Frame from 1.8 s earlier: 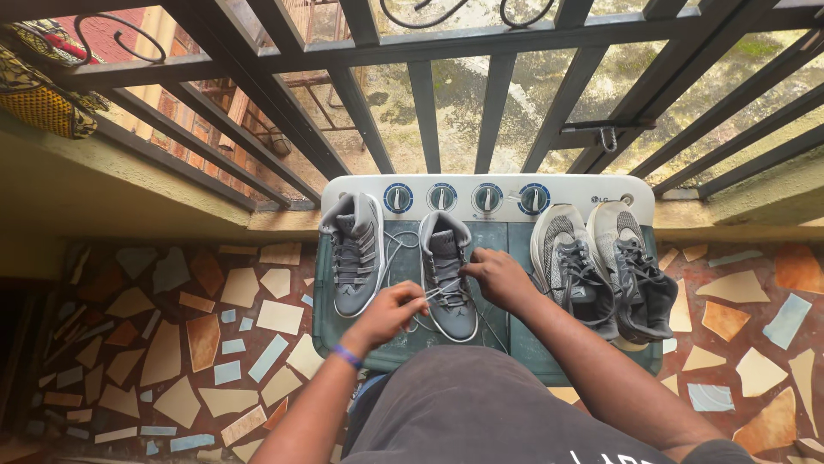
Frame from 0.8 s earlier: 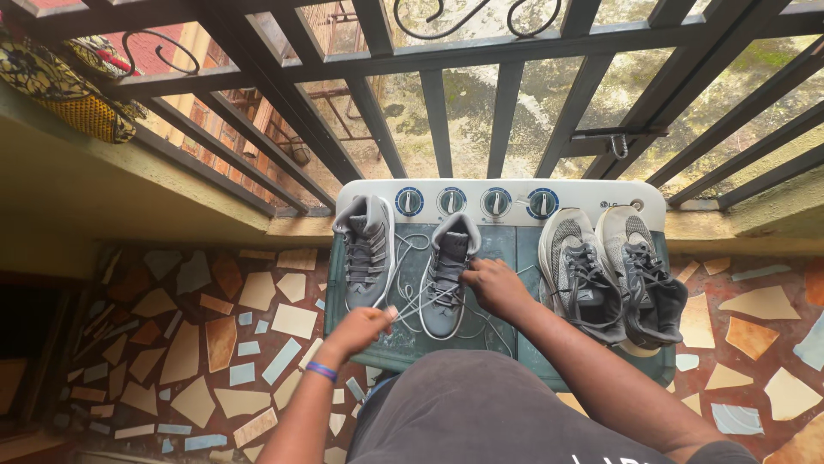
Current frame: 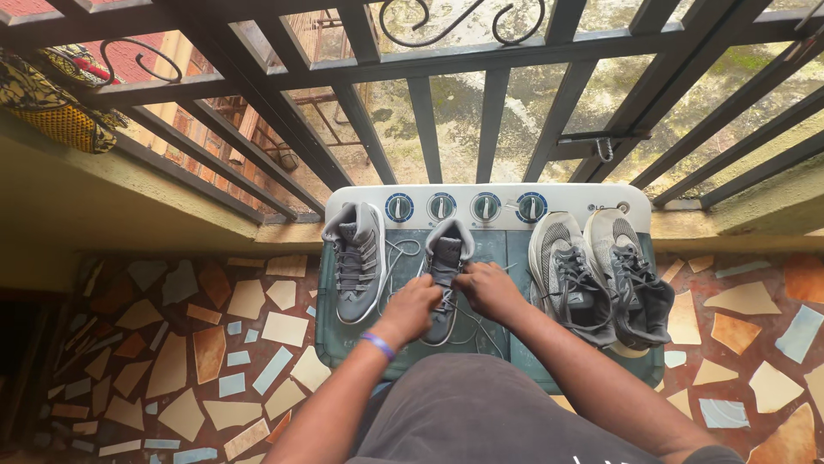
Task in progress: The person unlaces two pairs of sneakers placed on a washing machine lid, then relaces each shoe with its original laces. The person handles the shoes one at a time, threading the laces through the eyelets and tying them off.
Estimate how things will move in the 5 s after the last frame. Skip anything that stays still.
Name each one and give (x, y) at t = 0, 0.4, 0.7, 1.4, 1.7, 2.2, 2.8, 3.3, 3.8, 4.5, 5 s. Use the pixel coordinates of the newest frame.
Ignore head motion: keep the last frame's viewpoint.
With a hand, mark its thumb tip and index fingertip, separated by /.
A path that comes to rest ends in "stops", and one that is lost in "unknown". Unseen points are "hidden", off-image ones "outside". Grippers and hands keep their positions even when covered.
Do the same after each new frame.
gray high-top sneaker: (444, 280) (442, 279) (441, 277) (441, 275) (441, 282) (441, 269) (439, 268) (438, 266) (440, 266) (445, 263) (439, 258)
light gray shoelace: (448, 307) (396, 308) (410, 303) (444, 305) (444, 305) (423, 288) (430, 292) (429, 294) (434, 299) (448, 299) (427, 289)
left hand: (433, 306)/(433, 302) (315, 368)/(311, 364) (358, 324)/(348, 318) (437, 312)/(435, 292) (435, 310)/(427, 294) (447, 328)/(410, 281) (449, 325)/(409, 279) (449, 324)/(412, 275) stops
right hand: (464, 287)/(457, 286) (466, 286)/(460, 288) (458, 298)/(452, 284) (579, 257)/(573, 203) (506, 281)/(498, 263) (432, 296)/(432, 289) (438, 298)/(433, 289) (434, 312)/(440, 307) (454, 323)/(450, 307) (480, 341)/(472, 342) (424, 299)/(432, 291)

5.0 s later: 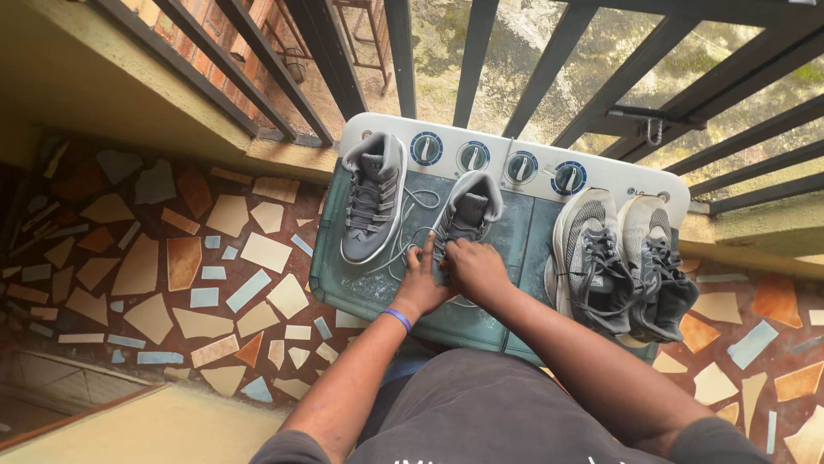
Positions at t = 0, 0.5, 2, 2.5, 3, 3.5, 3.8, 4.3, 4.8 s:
gray high-top sneaker: (465, 228) (465, 230) (468, 233) (464, 232) (460, 229) (454, 228) (455, 231) (449, 235) (455, 237)
light gray shoelace: (448, 258) (468, 281) (465, 266) (477, 306) (445, 258) (442, 263) (440, 263) (439, 301) (448, 265)
left hand: (460, 293)/(425, 235) (462, 291)/(429, 233) (457, 301)/(433, 235) (460, 307)/(431, 233) (446, 273)/(436, 269) (435, 274)/(429, 275) (434, 273)/(427, 273) (431, 324)/(431, 323) (426, 273)/(434, 264)
right hand: (444, 268)/(454, 261) (493, 344)/(488, 338) (448, 300)/(455, 298) (451, 254)/(450, 244) (445, 253)/(448, 244) (444, 268)/(442, 245) (444, 268)/(442, 245) (439, 264)/(442, 254) (457, 290)/(468, 281)

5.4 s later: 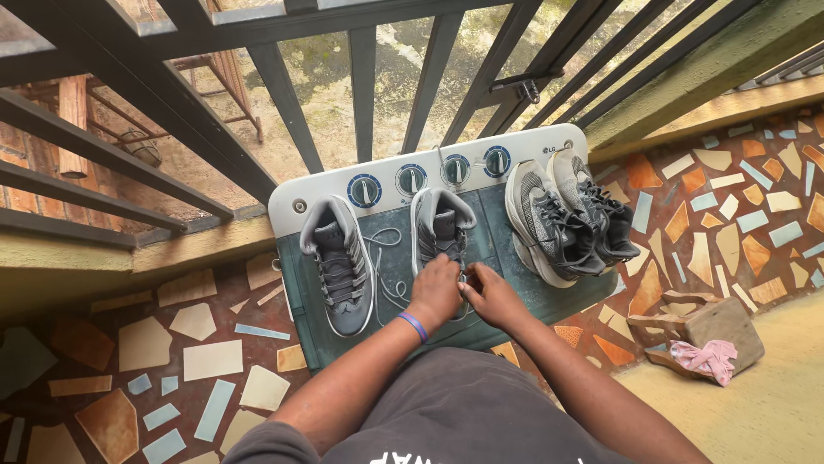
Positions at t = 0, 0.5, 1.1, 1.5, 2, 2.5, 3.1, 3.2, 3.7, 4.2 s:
gray high-top sneaker: (442, 247) (441, 254) (434, 256) (434, 258) (439, 267) (436, 269) (440, 271) (438, 269) (443, 275) (445, 264)
light gray shoelace: (461, 281) (460, 283) (457, 288) (460, 278) (456, 298) (451, 286) (462, 280) (457, 275) (458, 300) (463, 279)
left hand: (458, 286)/(454, 278) (459, 288)/(446, 291) (457, 298)/(454, 300) (462, 308)/(468, 299) (443, 248)/(436, 205) (444, 248)/(428, 208) (442, 242)/(422, 204) (442, 242)/(422, 205) (440, 243)/(420, 203) (448, 236)/(420, 203)
right hand: (461, 285)/(467, 271) (464, 292)/(470, 276) (468, 289)/(470, 271) (464, 275)/(471, 278) (467, 330)/(467, 326) (456, 283)/(468, 285) (482, 300)/(491, 302) (467, 281)/(478, 286) (472, 321)/(479, 325) (471, 311)/(478, 311)

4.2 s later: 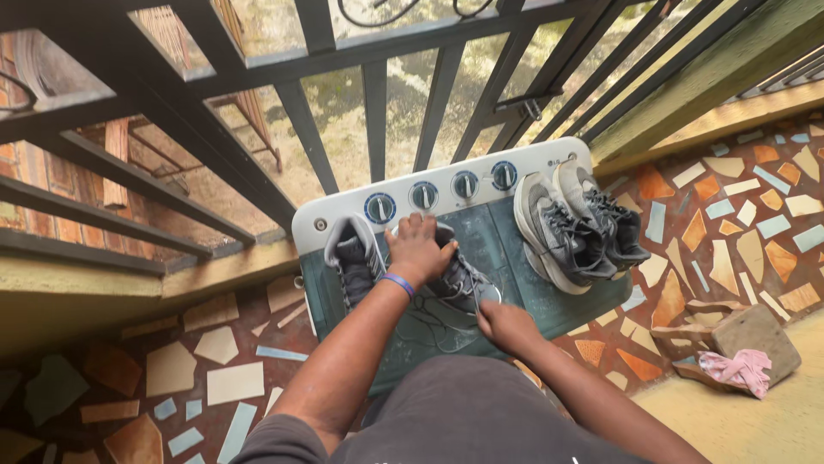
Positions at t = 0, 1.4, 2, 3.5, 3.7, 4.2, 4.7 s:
gray high-top sneaker: (455, 273) (455, 266) (473, 270) (463, 265) (467, 269) (511, 269) (446, 265)
light gray shoelace: (472, 289) (460, 290) (499, 295) (501, 301) (510, 303) (536, 248) (452, 290)
left hand: (455, 247)/(428, 216) (451, 244)/(424, 211) (450, 239)/(418, 214) (471, 316)/(462, 275) (473, 312)/(462, 272) (531, 290)/(531, 301) (396, 242)/(400, 235)
right hand: (481, 319)/(488, 320) (480, 297)/(475, 289) (639, 341)/(646, 337) (496, 289)/(491, 284) (513, 298)/(513, 293) (569, 218)/(569, 213) (484, 297)/(473, 263)

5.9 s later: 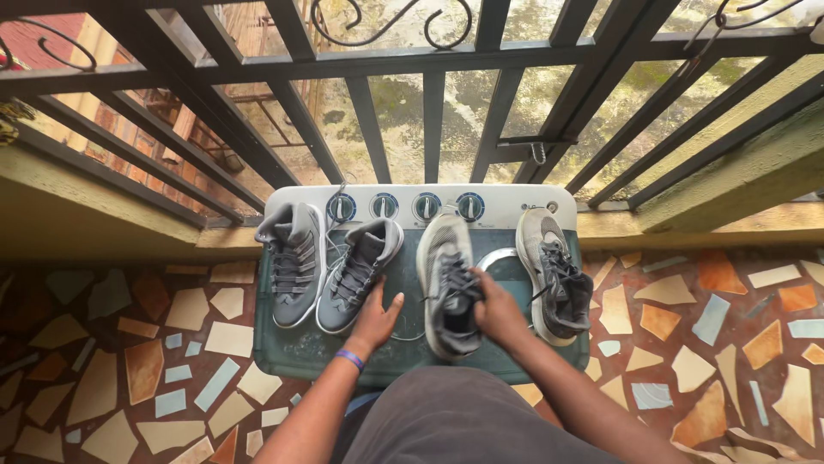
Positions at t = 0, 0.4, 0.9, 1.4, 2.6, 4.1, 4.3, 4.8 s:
white and gray running shoe: (449, 285) (435, 294) (435, 289) (435, 293) (441, 297) stops
black shoelace: (455, 276) (436, 289) (439, 282) (440, 297) (438, 306) (436, 291) (438, 293) (421, 293)
left hand: (401, 295)/(381, 273) (425, 320)/(427, 292) (444, 319)/(445, 314) (425, 318)/(420, 317) (414, 322)/(409, 326) (406, 264)/(416, 274) (408, 302)/(416, 299) (384, 325)/(360, 329)
right hand: (483, 301)/(474, 267) (456, 311)/(457, 305) (459, 318)/(459, 299) (460, 319)/(454, 299) (472, 323)/(472, 324) (463, 325)/(463, 300) (462, 324)/(463, 297) (453, 321)/(446, 290)

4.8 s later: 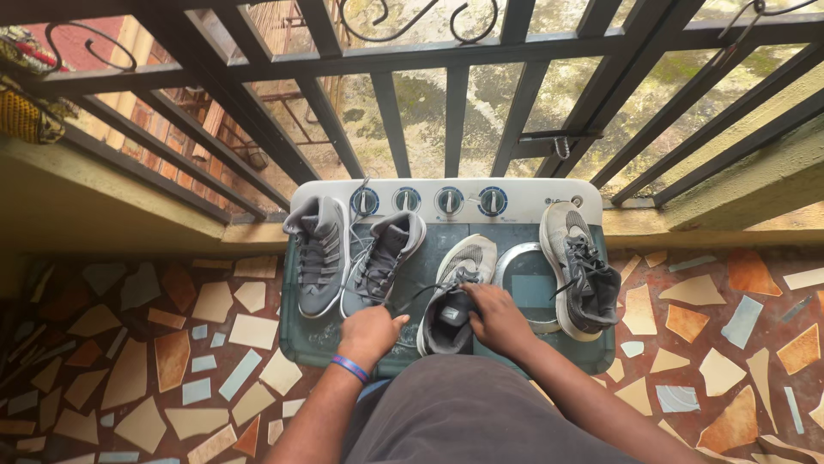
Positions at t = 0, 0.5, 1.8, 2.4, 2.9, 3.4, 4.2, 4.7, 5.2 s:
black shoelace: (440, 289) (444, 296) (472, 290) (468, 290) (455, 287) (427, 289) (463, 287) (508, 280) (463, 274)
left hand: (404, 320)/(380, 324) (430, 316)/(423, 313) (430, 303)/(423, 311) (454, 307)/(461, 286) (437, 315)/(433, 302) (356, 273)/(356, 300) (428, 307)/(421, 313) (428, 316)/(422, 319) (463, 302)/(463, 283)
right hand: (472, 315)/(466, 285) (454, 307)/(460, 296) (521, 295)/(515, 294) (468, 319)/(477, 287) (484, 316)/(478, 288) (485, 317)/(478, 284) (480, 300)/(485, 294) (620, 233)/(606, 232) (478, 308)/(488, 278)

